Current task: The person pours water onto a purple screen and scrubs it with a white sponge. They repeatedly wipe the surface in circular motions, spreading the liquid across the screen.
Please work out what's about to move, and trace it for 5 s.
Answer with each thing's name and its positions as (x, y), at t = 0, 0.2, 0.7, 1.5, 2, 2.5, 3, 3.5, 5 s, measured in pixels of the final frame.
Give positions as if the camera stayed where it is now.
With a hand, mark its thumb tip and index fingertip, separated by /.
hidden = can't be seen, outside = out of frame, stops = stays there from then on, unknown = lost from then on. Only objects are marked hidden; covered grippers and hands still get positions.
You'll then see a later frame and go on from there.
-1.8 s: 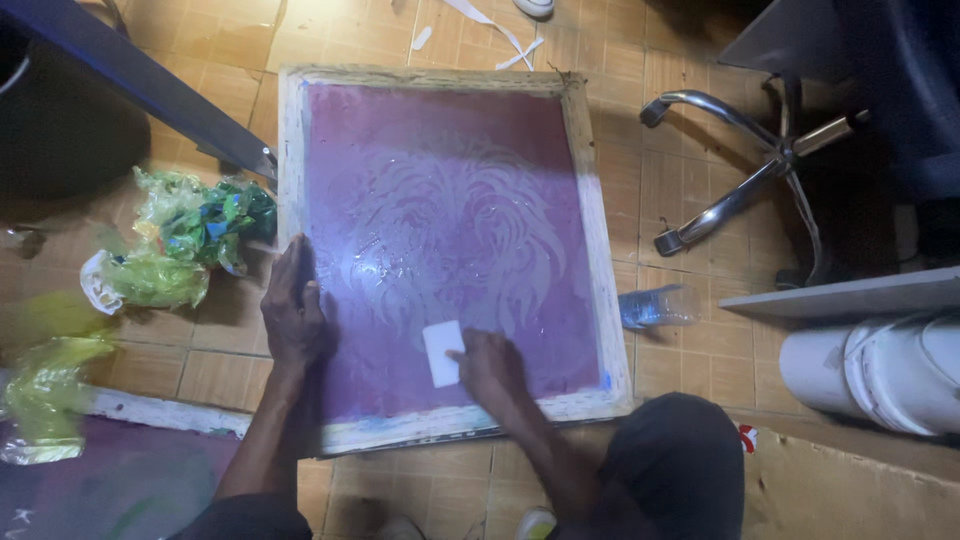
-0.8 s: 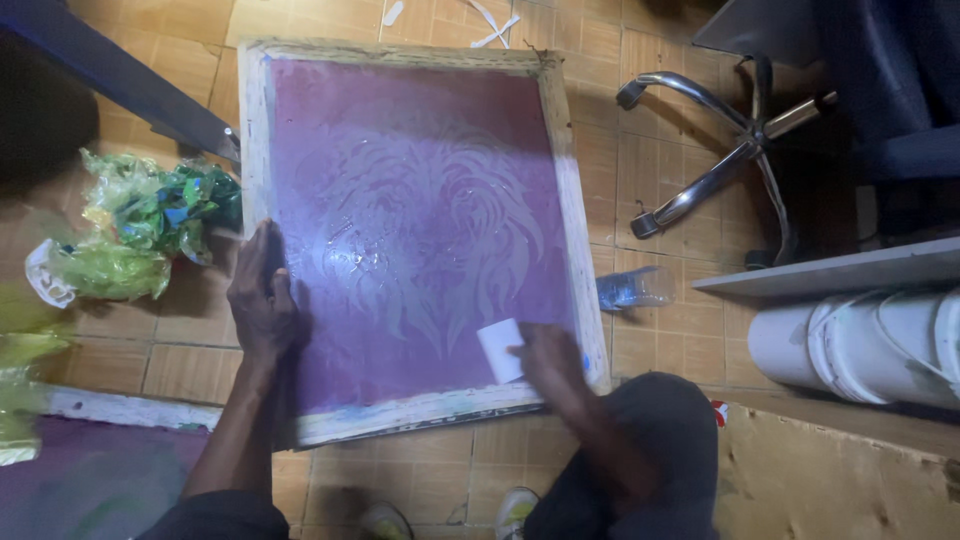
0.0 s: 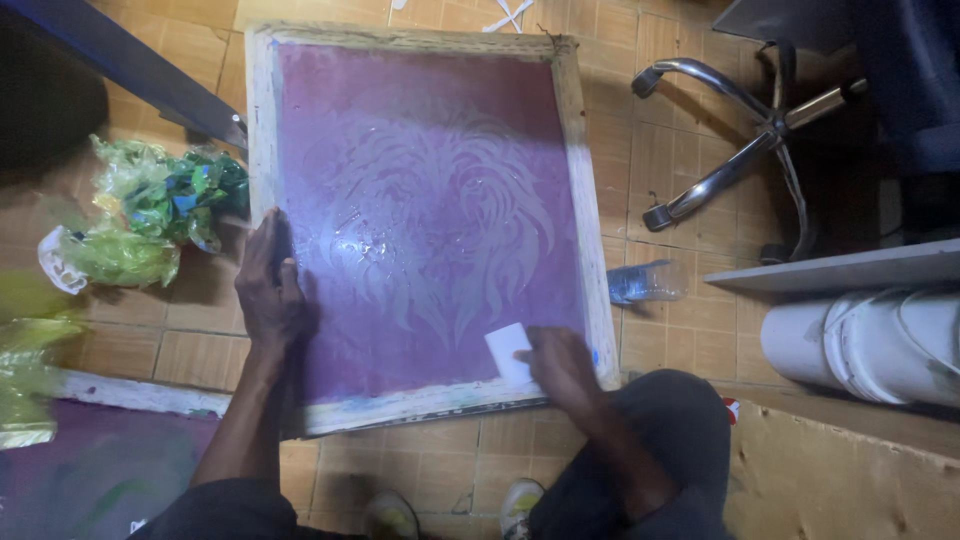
small white rectangular scraper card: (510, 353) (563, 328) (528, 239) (559, 333) (582, 316) (538, 320) (572, 345) (587, 259) (480, 274)
right hand: (517, 360)/(525, 358) (574, 332)/(577, 333) (548, 243)/(536, 232) (591, 347)/(587, 338) (597, 320)/(596, 315) (549, 336)/(554, 335) (584, 337)/(570, 329) (615, 276)/(606, 262) (486, 295)/(481, 286)

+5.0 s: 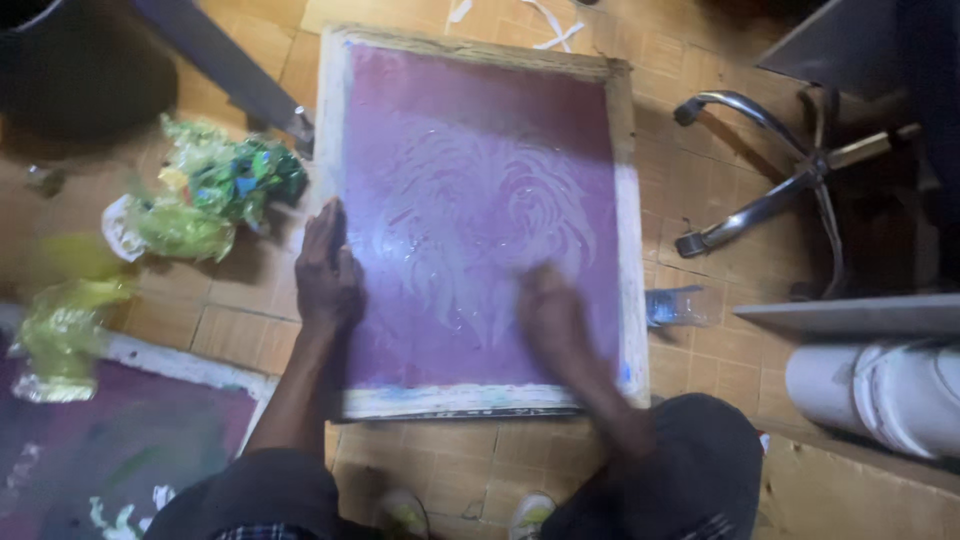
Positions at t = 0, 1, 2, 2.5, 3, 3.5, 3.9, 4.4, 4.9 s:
small white rectangular scraper card: (523, 276) (502, 276) (432, 337) (433, 378) (561, 289) (368, 374) (377, 349) (584, 202) (398, 242)
right hand: (528, 297)/(522, 288) (511, 296)/(511, 302) (444, 342)/(448, 342) (443, 393)/(441, 387) (562, 301)/(567, 292) (398, 383)/(388, 381) (398, 324)/(384, 339) (581, 204)/(588, 203) (421, 267)/(405, 250)

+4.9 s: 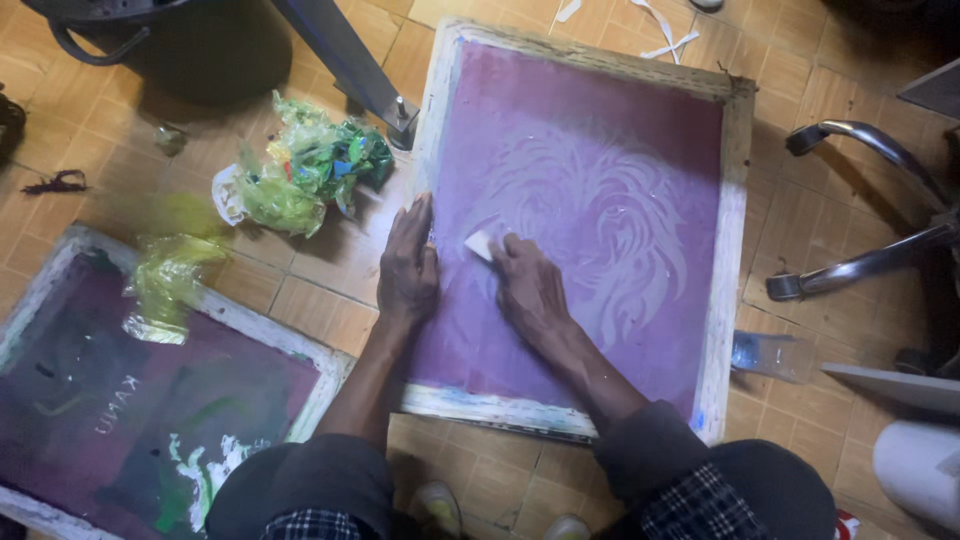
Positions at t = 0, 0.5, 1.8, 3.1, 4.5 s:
small white rectangular scraper card: (483, 246) (466, 267) (474, 295) (479, 180) (613, 300)
right hand: (502, 273)/(488, 255) (484, 276)/(479, 260) (491, 294)/(499, 292) (499, 195)/(496, 194) (631, 324)/(621, 312)

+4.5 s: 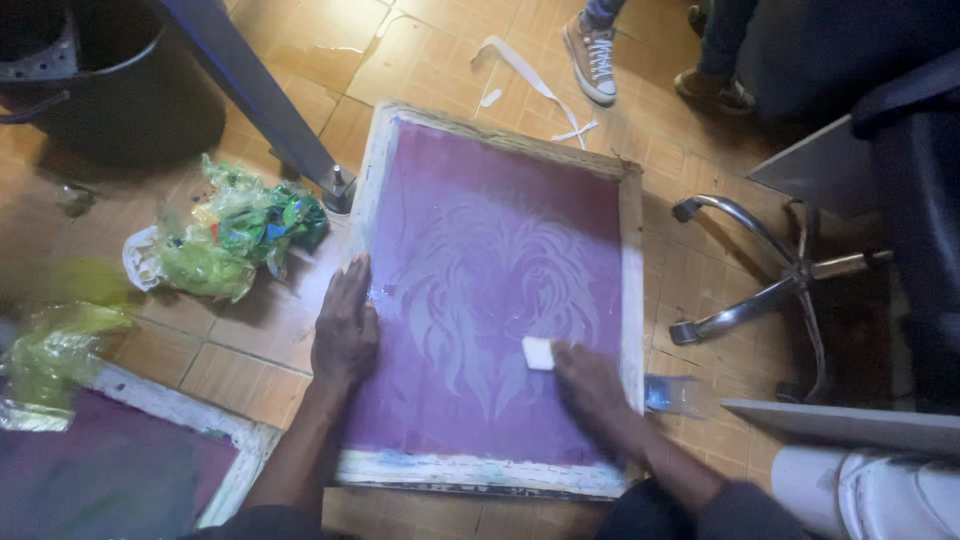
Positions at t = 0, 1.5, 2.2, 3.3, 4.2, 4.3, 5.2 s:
small white rectangular scraper card: (540, 354) (399, 416) (379, 409) (407, 443) (554, 417) (594, 418) (445, 411)
right hand: (557, 376)/(548, 366) (414, 432)/(407, 414) (391, 429)/(378, 406) (426, 470)/(417, 450) (546, 425)/(561, 420) (588, 425)/(599, 438) (449, 431)/(466, 401)

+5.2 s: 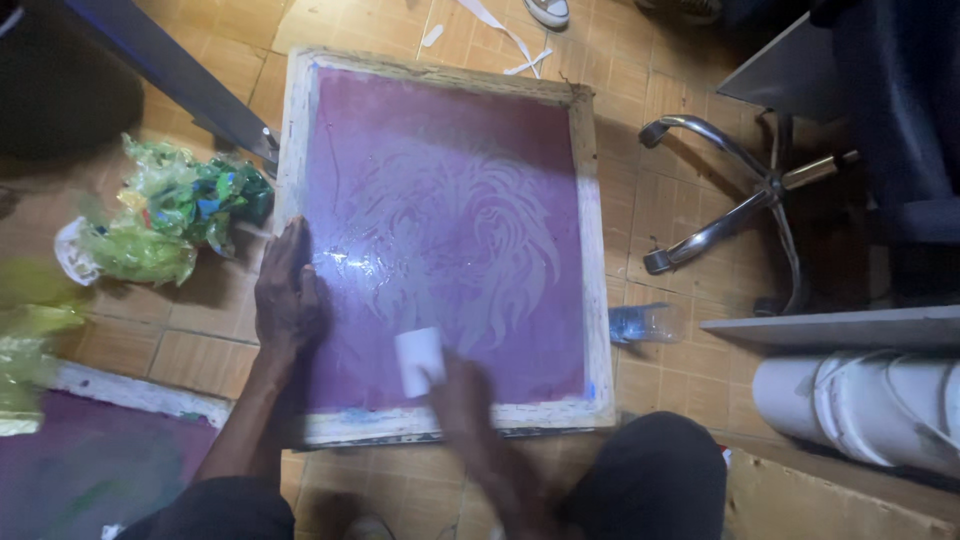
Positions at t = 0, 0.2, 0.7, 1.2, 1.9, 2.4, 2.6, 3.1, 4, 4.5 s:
small white rectangular scraper card: (420, 361) (413, 342) (552, 189) (547, 349) (529, 380) (544, 356) (457, 334) (524, 257) (384, 165) (377, 168)
right hand: (425, 379)/(440, 349) (413, 353)/(430, 336) (571, 206)/(559, 195) (565, 378)/(543, 351) (542, 386)/(546, 391) (536, 364)/(543, 369) (459, 362)/(457, 340) (528, 270)/(538, 260) (389, 173)/(388, 160) (389, 175)/(394, 186)

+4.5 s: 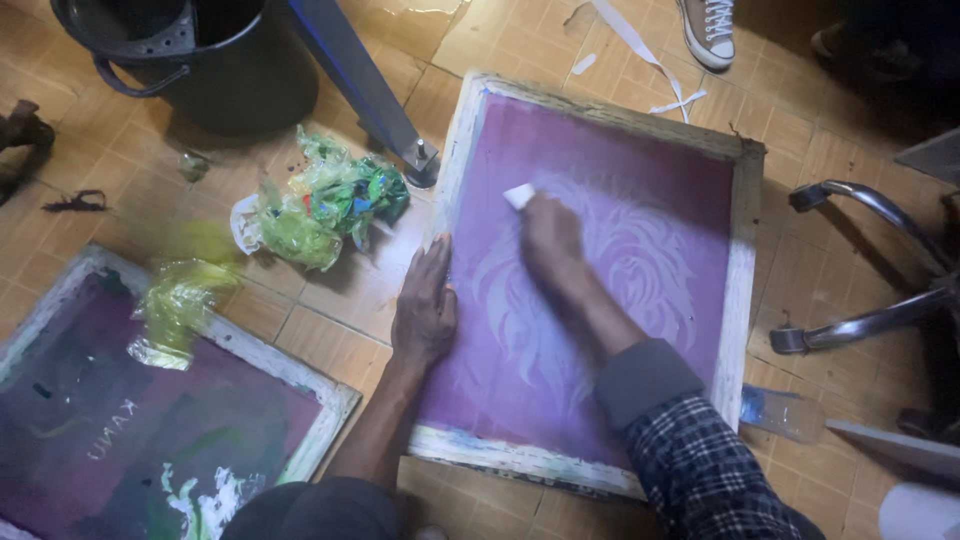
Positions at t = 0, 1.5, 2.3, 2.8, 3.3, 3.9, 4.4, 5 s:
small white rectangular scraper card: (521, 197) (690, 213) (688, 354) (677, 355) (672, 356) (719, 369) (740, 405) (761, 465)
left hand: (448, 289)/(450, 238) (450, 293)/(453, 238) (457, 296)/(458, 243) (457, 296)/(458, 243) (456, 294)/(458, 242) (616, 333)/(627, 308) (744, 429)/(753, 404) (782, 480)/(781, 446)
right hand: (531, 206)/(531, 216) (692, 222)/(703, 224) (697, 386)/(701, 371) (694, 385)/(711, 346) (681, 377)/(698, 366) (746, 410)/(748, 388) (735, 436)/(751, 409) (738, 486)/(787, 481)

